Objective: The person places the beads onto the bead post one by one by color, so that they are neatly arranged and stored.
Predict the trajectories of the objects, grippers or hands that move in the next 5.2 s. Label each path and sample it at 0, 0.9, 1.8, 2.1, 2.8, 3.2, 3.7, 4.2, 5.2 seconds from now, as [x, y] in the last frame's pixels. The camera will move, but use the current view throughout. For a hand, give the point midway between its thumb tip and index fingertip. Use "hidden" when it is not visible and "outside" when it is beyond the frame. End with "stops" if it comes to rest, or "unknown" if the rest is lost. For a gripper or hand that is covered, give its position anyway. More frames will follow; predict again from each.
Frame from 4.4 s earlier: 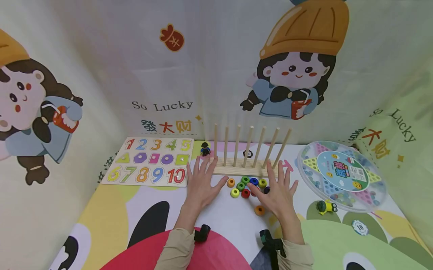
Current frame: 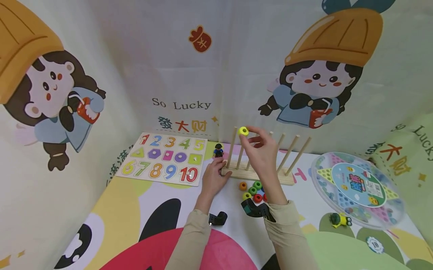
yellow wooden bead: [244, 131] [232, 144] [228, 166] stops
yellow wooden bead: [246, 197] [246, 197] [246, 197] [246, 197] [247, 196] [245, 198] [243, 191] [244, 179] [239, 133]
right hand: [244, 133] [236, 128] [270, 172] [253, 191] [248, 199] [244, 201] [243, 195] [244, 180] [241, 133]

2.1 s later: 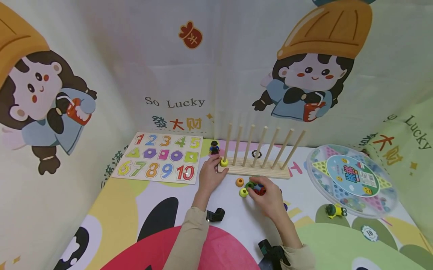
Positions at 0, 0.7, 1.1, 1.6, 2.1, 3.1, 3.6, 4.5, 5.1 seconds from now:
yellow wooden bead: [244, 192] [243, 192] [242, 194] [240, 187] [240, 175] [233, 130] [232, 121] [225, 160] [225, 160]
right hand: [250, 187] [244, 195] [240, 197] [239, 191] [240, 176] [234, 130] [232, 120] [252, 152] [257, 176]

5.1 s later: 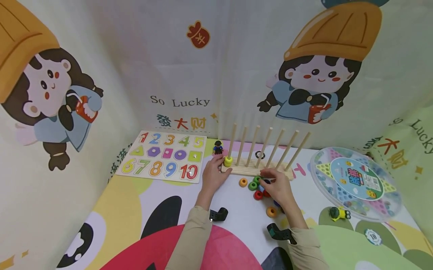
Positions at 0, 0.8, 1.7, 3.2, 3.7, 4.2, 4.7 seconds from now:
green wooden bead: [257, 180] [256, 180] [257, 152] [237, 164] stops
right hand: [260, 177] [257, 180] [259, 153] [249, 128] [260, 156] [256, 176] [250, 186]

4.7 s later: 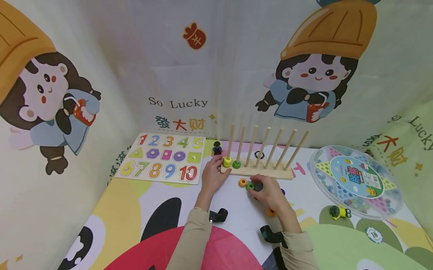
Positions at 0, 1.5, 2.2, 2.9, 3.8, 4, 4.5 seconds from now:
green wooden bead: [250, 186] [255, 149] [249, 124] [245, 127] [237, 160] stops
right hand: [250, 186] [256, 148] [249, 124] [245, 125] [272, 148] [274, 161] [287, 181]

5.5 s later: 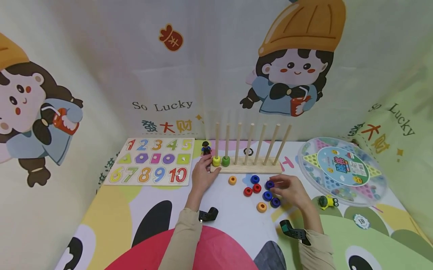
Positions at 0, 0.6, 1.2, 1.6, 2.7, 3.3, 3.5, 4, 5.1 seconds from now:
dark purple wooden bead: [269, 184] [263, 171] [251, 141] [246, 124] [235, 163] stops
right hand: [271, 186] [264, 172] [252, 143] [245, 125] [253, 122] [269, 149] [275, 160] [279, 183] [275, 206]

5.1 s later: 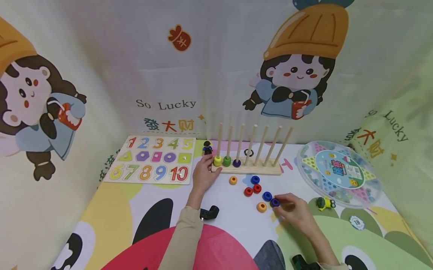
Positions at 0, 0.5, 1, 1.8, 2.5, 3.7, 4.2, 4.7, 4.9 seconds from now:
dark purple wooden bead: [275, 202] [276, 190] [263, 171] [252, 153] [249, 128] [237, 159] stops
right hand: [275, 205] [276, 192] [264, 172] [251, 154] [248, 129] [264, 145] [270, 181] [269, 198] [269, 199]

